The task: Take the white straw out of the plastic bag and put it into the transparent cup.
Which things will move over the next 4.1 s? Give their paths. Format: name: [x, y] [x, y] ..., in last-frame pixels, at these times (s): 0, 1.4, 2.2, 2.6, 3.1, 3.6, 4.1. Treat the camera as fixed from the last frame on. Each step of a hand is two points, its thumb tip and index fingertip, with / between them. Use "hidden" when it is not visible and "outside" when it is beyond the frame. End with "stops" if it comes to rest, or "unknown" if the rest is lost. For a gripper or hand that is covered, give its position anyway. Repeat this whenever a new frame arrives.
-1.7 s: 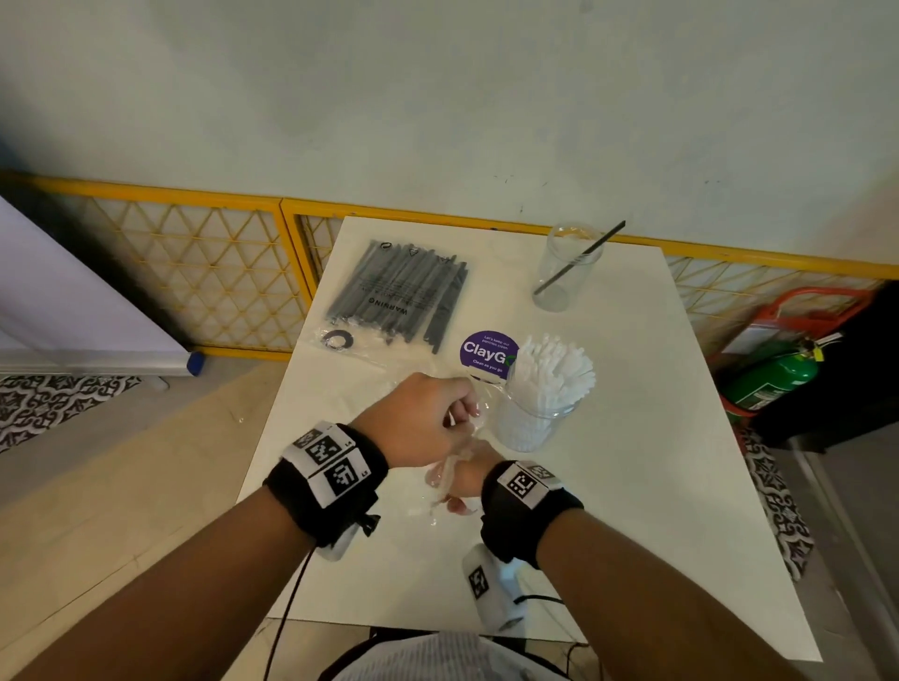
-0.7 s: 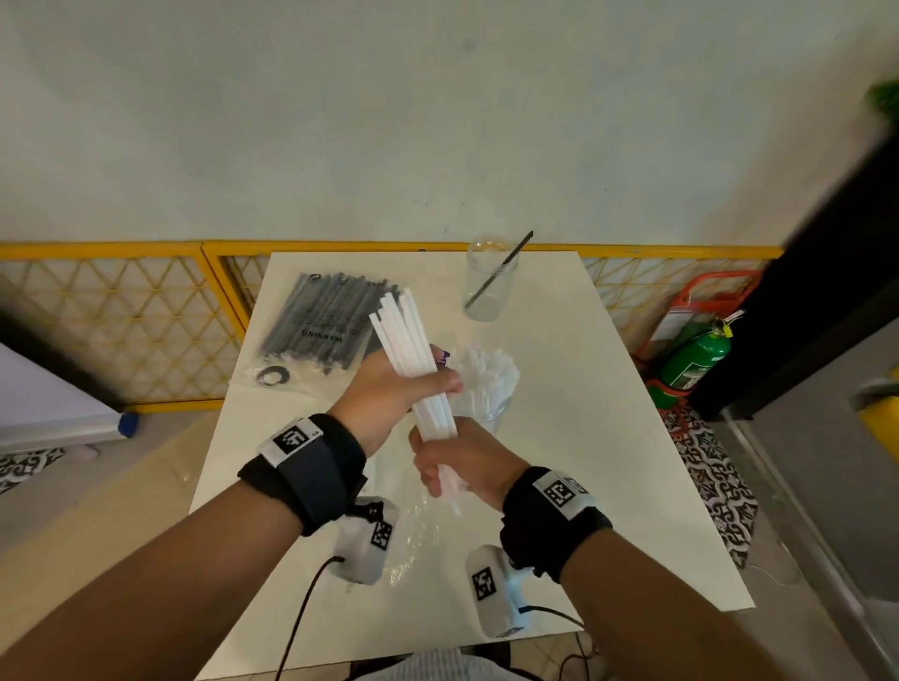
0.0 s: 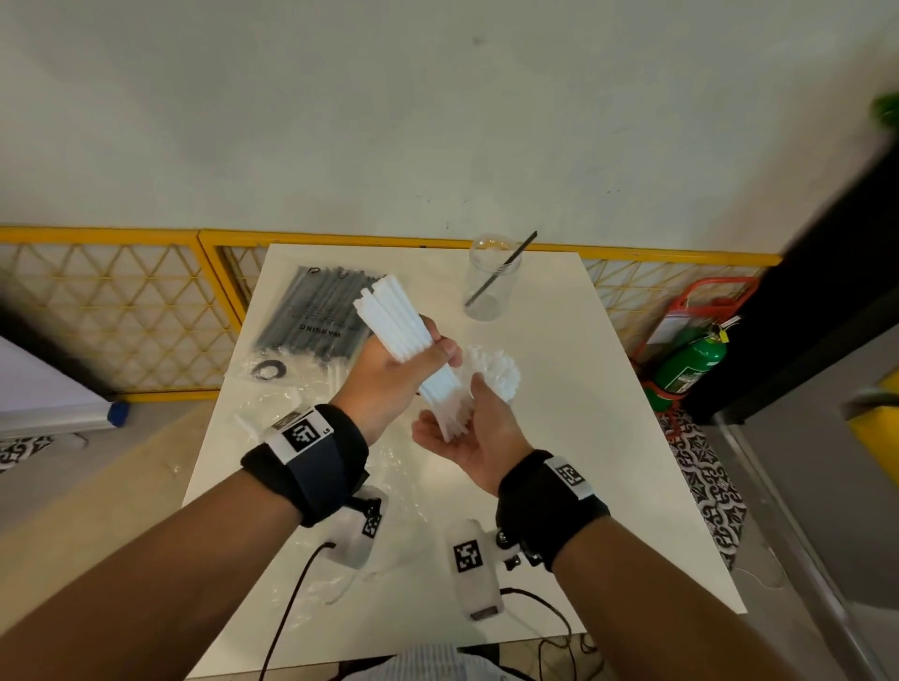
bundle of white straws: [416, 357] [476, 340] [479, 360] hidden hidden hidden hidden
clear plastic bag: [330, 484] [330, 484] [330, 484] [330, 484] [304, 475] [318, 468] [315, 477]
left hand: [447, 345]/[438, 347] [513, 350]/[507, 341] [507, 384]/[493, 362] [475, 396]/[458, 322] [387, 476]/[367, 457] [351, 553]/[365, 535] [351, 555]/[364, 537]
right hand: [473, 374]/[435, 401] [500, 333]/[479, 342] [505, 302]/[500, 280] [443, 344]/[447, 304] [411, 396]/[398, 354] [422, 422]/[407, 417] [415, 542]/[403, 555]

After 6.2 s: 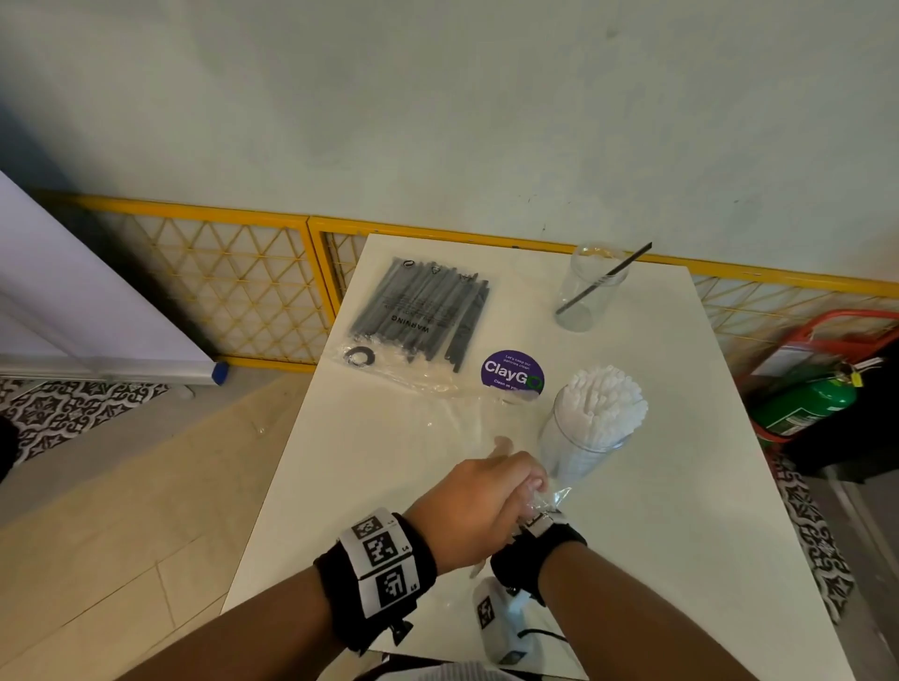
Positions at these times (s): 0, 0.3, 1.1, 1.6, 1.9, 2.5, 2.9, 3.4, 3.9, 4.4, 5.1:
small bunch of white straws: hidden hidden [533, 403] [499, 370] [498, 386] [579, 439] [669, 450] [754, 440] [681, 384] hidden hidden
clear plastic bag: [508, 470] [501, 458] [380, 405] stops
left hand: [531, 478]/[541, 485] [496, 444]/[504, 449] [565, 400]/[558, 416] [513, 348]/[522, 356] [511, 372]/[518, 384] [550, 455]/[590, 459] [657, 476]/[651, 460] [643, 414]/[652, 361] [602, 384]/[616, 368] [579, 377]/[599, 353] [575, 393]/[588, 377]

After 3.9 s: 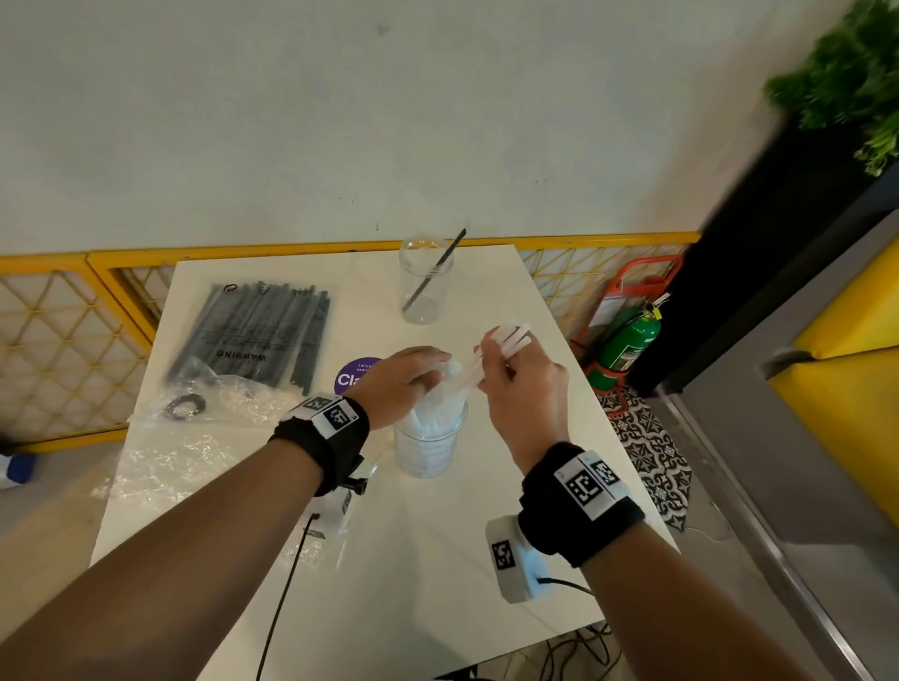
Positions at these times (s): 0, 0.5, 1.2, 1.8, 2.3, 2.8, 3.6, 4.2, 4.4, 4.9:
clear plastic bag: [190, 456] [190, 456] [190, 456] [190, 456] [242, 463] [253, 433] [215, 486] [181, 512] [194, 520] [262, 503]
left hand: [435, 375]/[447, 355] [413, 374]/[429, 345] [410, 391]/[421, 372] [342, 525]/[293, 457] [301, 473]/[299, 488] [256, 434]/[250, 424] [260, 437]/[271, 417] [256, 499]/[249, 492] [238, 515]/[219, 521] [286, 526]/[248, 476]
right hand: [491, 339]/[490, 357] [434, 401]/[440, 380] [421, 399]/[411, 357] [372, 469]/[359, 467] [300, 558]/[317, 449] [331, 435]/[339, 379] [259, 415]/[265, 416] [247, 508]/[257, 500] [334, 505]/[340, 475] [377, 483]/[403, 427]

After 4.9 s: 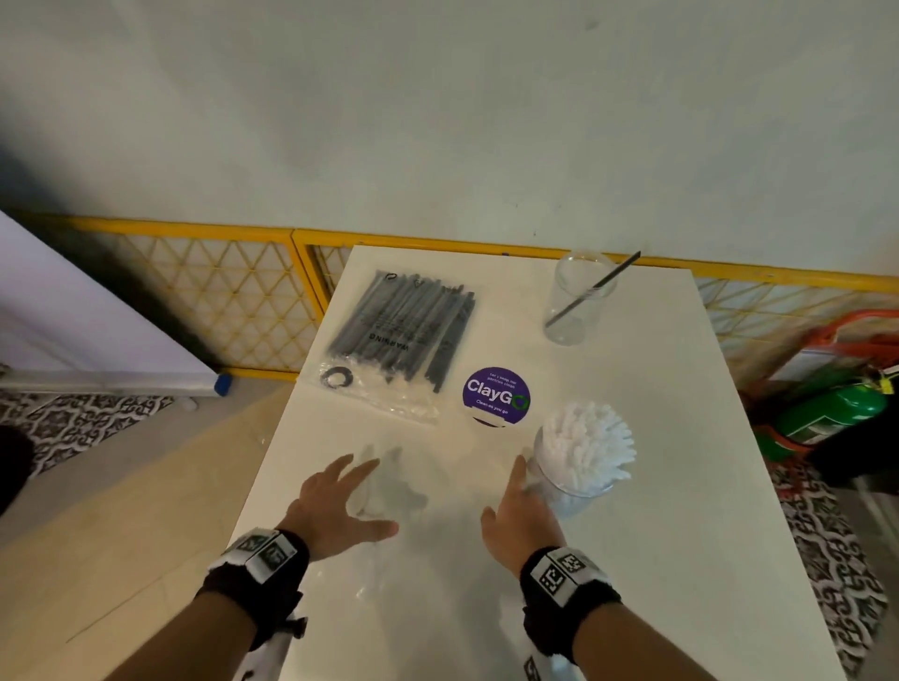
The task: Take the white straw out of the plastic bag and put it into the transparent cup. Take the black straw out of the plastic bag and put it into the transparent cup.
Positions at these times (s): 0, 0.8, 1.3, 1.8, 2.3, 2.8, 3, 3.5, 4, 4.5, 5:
clear plastic bag: [386, 513] [386, 513] [386, 513] [386, 513] [286, 534] [361, 490] [341, 479] [346, 450] [356, 504] [381, 574] [381, 574]
transparent cup of white straws: [576, 459] [622, 445] [713, 497] stops
printed bag of black straws: [400, 336] [400, 336] [400, 336] [400, 336] [400, 336] [400, 336] [400, 336] [400, 336] [396, 333] [395, 368] [394, 388]
left hand: [399, 526]/[375, 460] [385, 522]/[389, 480] [342, 508]/[350, 489] [345, 403]/[357, 394] [286, 517]/[305, 497] [389, 541]/[403, 445] [382, 470]/[356, 484] [363, 429]/[363, 439] [378, 478]/[364, 453] [345, 435]/[351, 434] [349, 488]/[346, 506]
right hand: [488, 506]/[524, 455] [572, 452]/[659, 465] [616, 534]/[663, 554] [402, 496]/[427, 469] [274, 584]/[328, 493] [376, 466]/[364, 462] [360, 447]/[338, 471] [368, 431]/[324, 451] [377, 441]/[395, 406] [411, 472]/[415, 450] [475, 400]/[474, 379]

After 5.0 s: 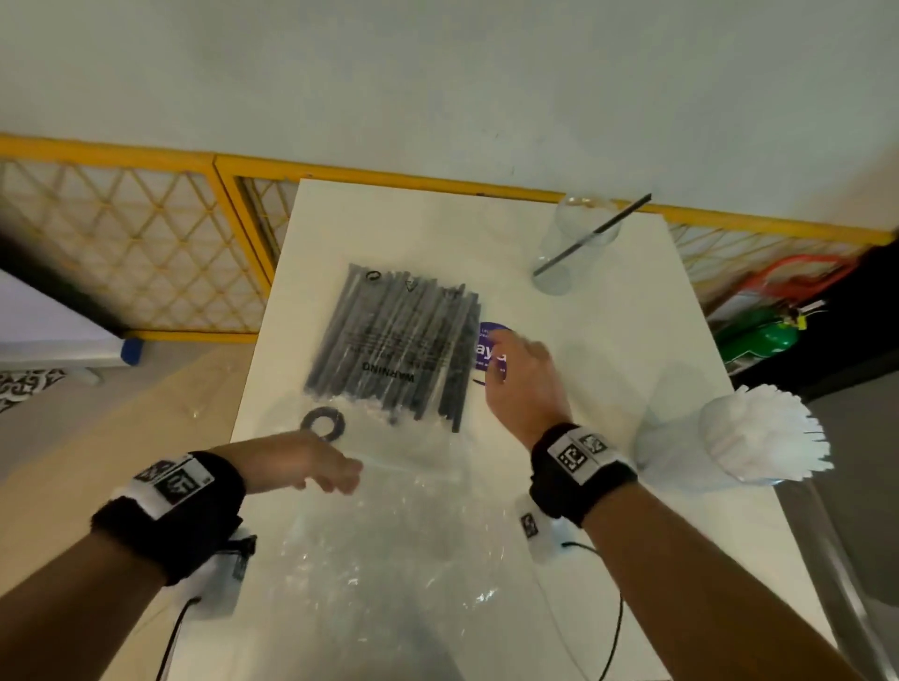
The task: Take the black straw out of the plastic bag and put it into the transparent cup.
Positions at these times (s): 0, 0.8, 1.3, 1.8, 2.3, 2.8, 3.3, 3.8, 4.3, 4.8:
printed bag of black straws: [396, 354] [383, 367] [408, 377] [414, 376] [412, 406] [394, 428] [421, 403] [445, 441] [445, 387] [451, 355]
transparent cup with black straw: [573, 244] [565, 348] [597, 406] stops
left hand: [373, 481]/[358, 496] [350, 449]/[376, 451] [415, 416]/[406, 424] [403, 412]/[391, 422] [478, 351]/[478, 344] [440, 383]/[438, 360] [285, 379]/[293, 376] [395, 404]/[347, 470] [432, 365]/[396, 352] [410, 357]/[407, 277]
right hand: [494, 364]/[489, 340] [584, 359]/[573, 362] [459, 434]/[480, 468] [493, 391]/[493, 384] [474, 356]/[471, 363] [462, 362]/[470, 370] [537, 379]/[547, 393] [536, 392]/[536, 397] [543, 400]/[537, 419] [489, 391]/[482, 409]

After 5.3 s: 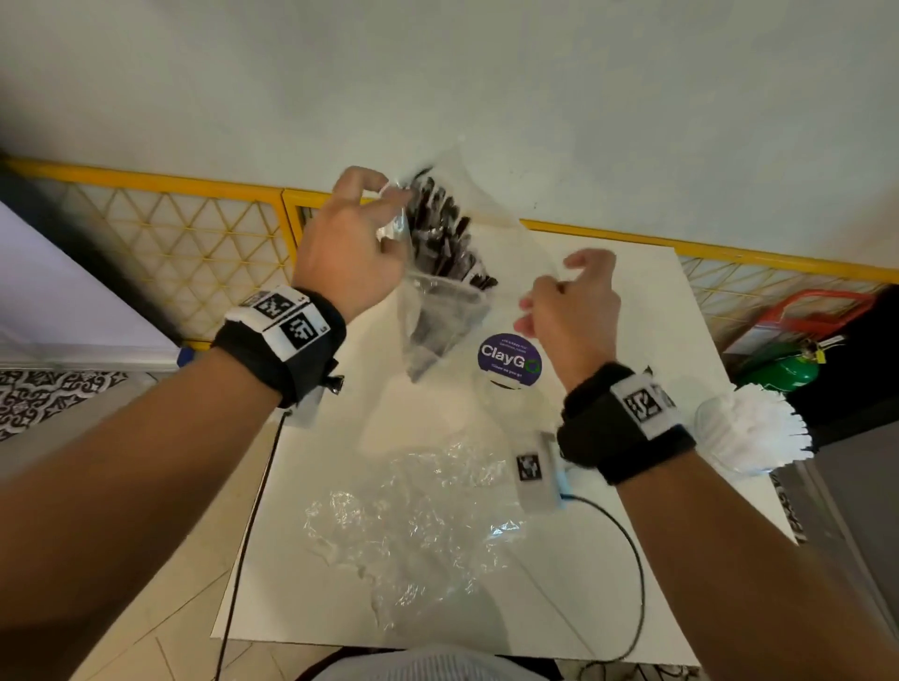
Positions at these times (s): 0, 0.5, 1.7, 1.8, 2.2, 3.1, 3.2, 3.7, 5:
printed bag of black straws: [447, 267] [469, 370] [458, 328] stops
bundle of black straws: hidden hidden [582, 354] [572, 347] [579, 317] [556, 260] [563, 260] [650, 323] [624, 375]
single black straw: hidden hidden [585, 546] [585, 546] [585, 546] [851, 397] [809, 358] hidden hidden
left hand: [390, 240]/[409, 198] [457, 329]/[480, 325] [522, 311]/[509, 330] [574, 297]/[555, 320] [599, 349]/[587, 324] [595, 295]/[573, 264] [599, 294]/[578, 263] [670, 359]/[653, 322] [488, 424]/[486, 416]
right hand: [550, 282]/[561, 267] [444, 361]/[465, 331] [571, 412]/[559, 404] [552, 410]/[548, 403] [542, 418]/[562, 392] [786, 397]/[804, 409] [736, 357]/[757, 361] [662, 445]/[674, 401] [573, 472]/[552, 453]

